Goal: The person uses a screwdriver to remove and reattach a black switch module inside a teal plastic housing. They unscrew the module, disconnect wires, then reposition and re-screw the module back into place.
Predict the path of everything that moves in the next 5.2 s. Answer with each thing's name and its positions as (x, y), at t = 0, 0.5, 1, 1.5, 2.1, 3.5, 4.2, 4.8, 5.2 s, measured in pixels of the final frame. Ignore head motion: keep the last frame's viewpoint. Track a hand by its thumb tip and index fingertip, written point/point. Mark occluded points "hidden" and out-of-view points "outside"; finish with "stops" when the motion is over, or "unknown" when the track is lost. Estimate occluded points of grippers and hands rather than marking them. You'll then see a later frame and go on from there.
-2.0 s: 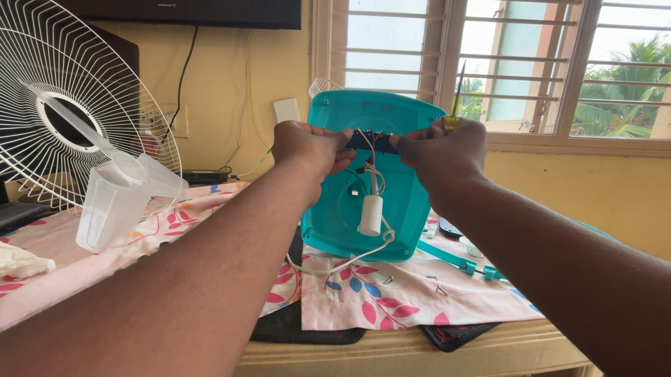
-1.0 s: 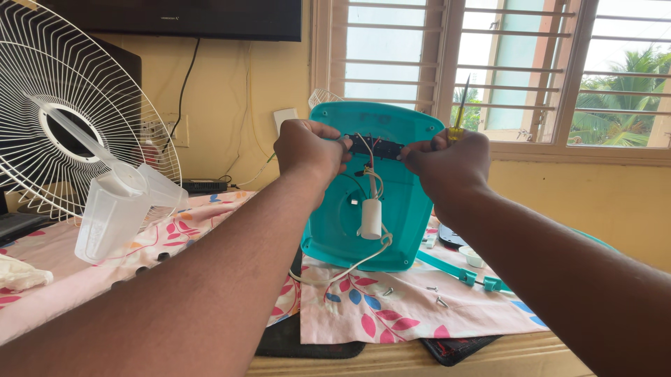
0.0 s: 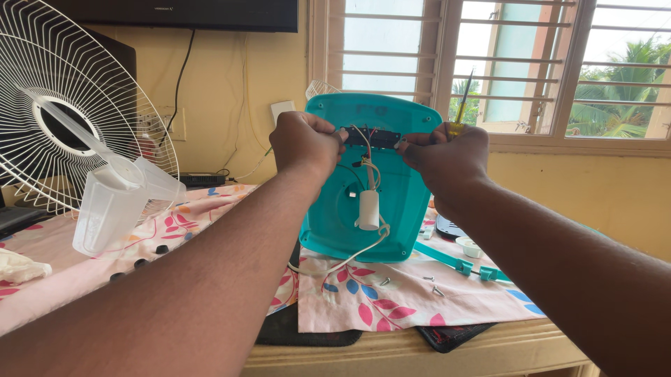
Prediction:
yellow-handled screwdriver: (457, 124) (455, 123) (494, 134) (490, 244) (457, 250) (487, 263) (509, 188) (457, 125) (451, 118)
small silver screw: (437, 291) (437, 291) (437, 291) (437, 291) hidden hidden hidden (396, 143) (390, 141)
left hand: (342, 135)/(334, 133) (372, 139)/(367, 108) (377, 149)/(386, 132) (374, 150)/(381, 133) (378, 152)/(383, 136) (368, 151)/(380, 134) (366, 145)/(376, 131) (370, 152)/(379, 132) (374, 153)/(381, 137)
right hand: (403, 148)/(432, 145) (402, 148)/(426, 141) (437, 154)/(458, 157) (441, 277)/(446, 275) (434, 297)/(445, 297) (444, 294)/(454, 299) (438, 213)/(482, 222) (401, 149)/(425, 147) (395, 146)/(420, 144)

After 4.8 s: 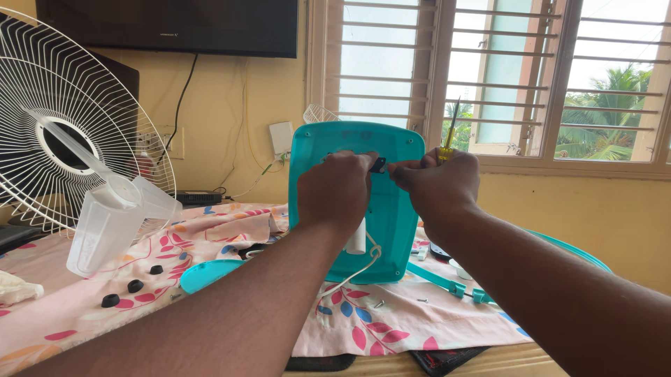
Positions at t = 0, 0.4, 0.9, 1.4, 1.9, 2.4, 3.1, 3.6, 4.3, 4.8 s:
yellow-handled screwdriver: (446, 150) (439, 143) (440, 137) (433, 138) (436, 144) (439, 149) (446, 144) (424, 176) (418, 167) (425, 164)
left hand: (364, 173)/(373, 155) (367, 175)/(375, 159) (368, 170)/(377, 158) (381, 172)/(378, 160) (379, 172)/(376, 166) (389, 166)/(381, 161) stops
right hand: (393, 171)/(415, 170) (387, 168)/(411, 166) (389, 160)/(416, 164) (392, 166)/(397, 169) (398, 164)/(396, 169) (389, 169)/(398, 171) (406, 157)/(403, 164) (427, 174)/(431, 191) (409, 176)/(424, 176) (410, 176)/(424, 161)

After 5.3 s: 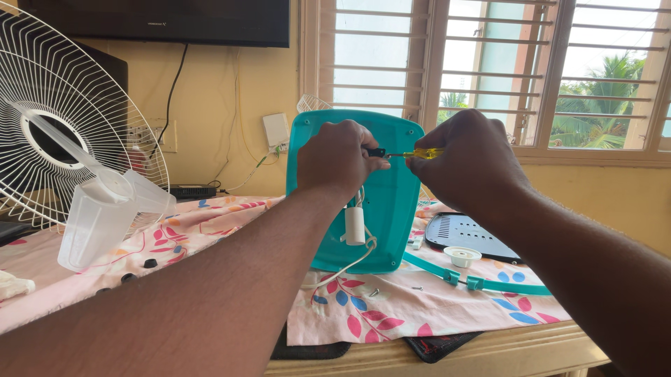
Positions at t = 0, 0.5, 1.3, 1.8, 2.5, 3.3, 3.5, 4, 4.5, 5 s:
yellow-handled screwdriver: (425, 153) (423, 150) (402, 154) (420, 147) (424, 143) (412, 145) (423, 137) (417, 141) (429, 130) (425, 136)
left hand: (386, 167)/(372, 149) (387, 158)/(384, 142) (389, 161)/(379, 154) (388, 161)/(382, 155) (386, 159)/(384, 155) (385, 159)/(383, 152) (385, 156)/(385, 150) (384, 157)/(386, 148) (383, 158)/(385, 151) (385, 160)/(380, 151)
right hand: (410, 164)/(422, 148) (408, 161)/(422, 145) (415, 153)/(435, 180) (399, 151)/(420, 141) (400, 139)/(420, 133) (411, 124)/(422, 133) (407, 135)/(414, 136) (405, 127)/(417, 127) (419, 113)/(423, 129) (410, 147)/(408, 137)

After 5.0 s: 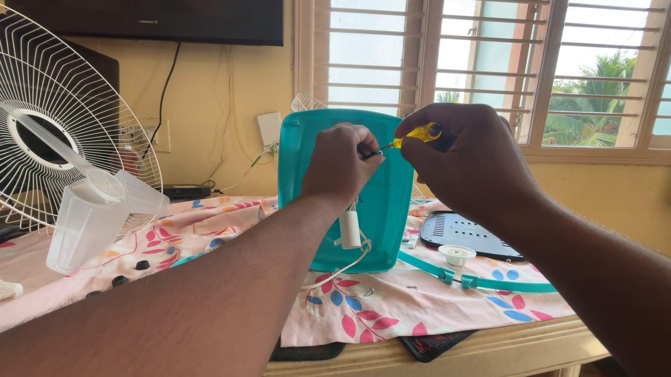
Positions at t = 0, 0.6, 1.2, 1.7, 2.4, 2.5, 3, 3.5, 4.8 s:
yellow-handled screwdriver: (420, 134) (420, 133) (418, 137) (418, 143) (401, 146) (401, 146) (437, 164) (445, 280) (446, 284)
left hand: (381, 158)/(375, 149) (378, 158)/(378, 152) (381, 159)/(379, 152) (381, 157)/(375, 149) (381, 159)/(381, 147) (381, 159)/(379, 152) (381, 159)/(378, 152) (377, 157)/(371, 152) (304, 160)/(295, 157)
right hand: (406, 145)/(403, 135) (404, 145)/(400, 135) (390, 136)/(413, 158) (391, 150)/(411, 136) (402, 133)/(410, 119) (411, 128)/(415, 118) (455, 164)/(449, 178) (442, 283)/(446, 271) (401, 192)/(406, 202)

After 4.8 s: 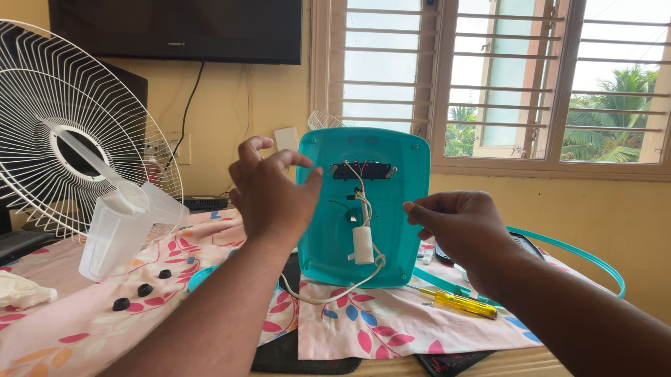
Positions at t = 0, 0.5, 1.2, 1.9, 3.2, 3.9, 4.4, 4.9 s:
black switch module: (362, 171) (357, 172) (360, 171) (360, 169) (361, 166) (353, 166) (338, 167) hidden
left hand: (315, 177)/(305, 174) (325, 176)/(321, 175) (327, 171)/(326, 173) (328, 170)/(326, 174) (331, 168)/(329, 156) (331, 167)/(328, 161) (333, 166)/(329, 165) (334, 166)/(333, 163)
right hand: (407, 208)/(413, 217) (407, 195)/(413, 204) (397, 161)/(401, 163) (396, 159)/(400, 163) (385, 168)/(390, 173) (361, 167)/(367, 169) (336, 165)/(342, 171) (330, 162)/(338, 173)

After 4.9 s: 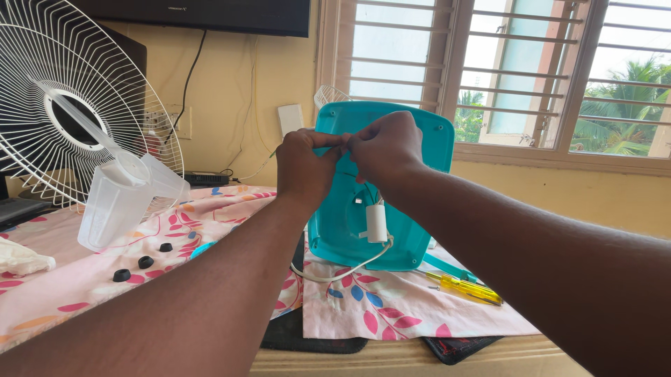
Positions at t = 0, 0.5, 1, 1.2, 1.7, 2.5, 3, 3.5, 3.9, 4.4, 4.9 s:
yellow-handled screwdriver: (462, 287) (462, 287) (462, 287) (462, 287) (462, 287) (462, 287) (462, 287) (462, 287) (462, 287) (460, 286) (484, 186)
black switch module: hidden hidden hidden hidden hidden hidden hidden (351, 145) (379, 147) stops
right hand: (344, 138)/(352, 151) (349, 139)/(348, 142) (345, 142)/(344, 138) (346, 142)/(351, 140) (345, 144)/(354, 143) (353, 144)/(355, 140) (349, 146)/(356, 143) (354, 150)/(359, 142) (436, 179)/(446, 179) (471, 298)/(481, 294) (502, 189)/(514, 192)

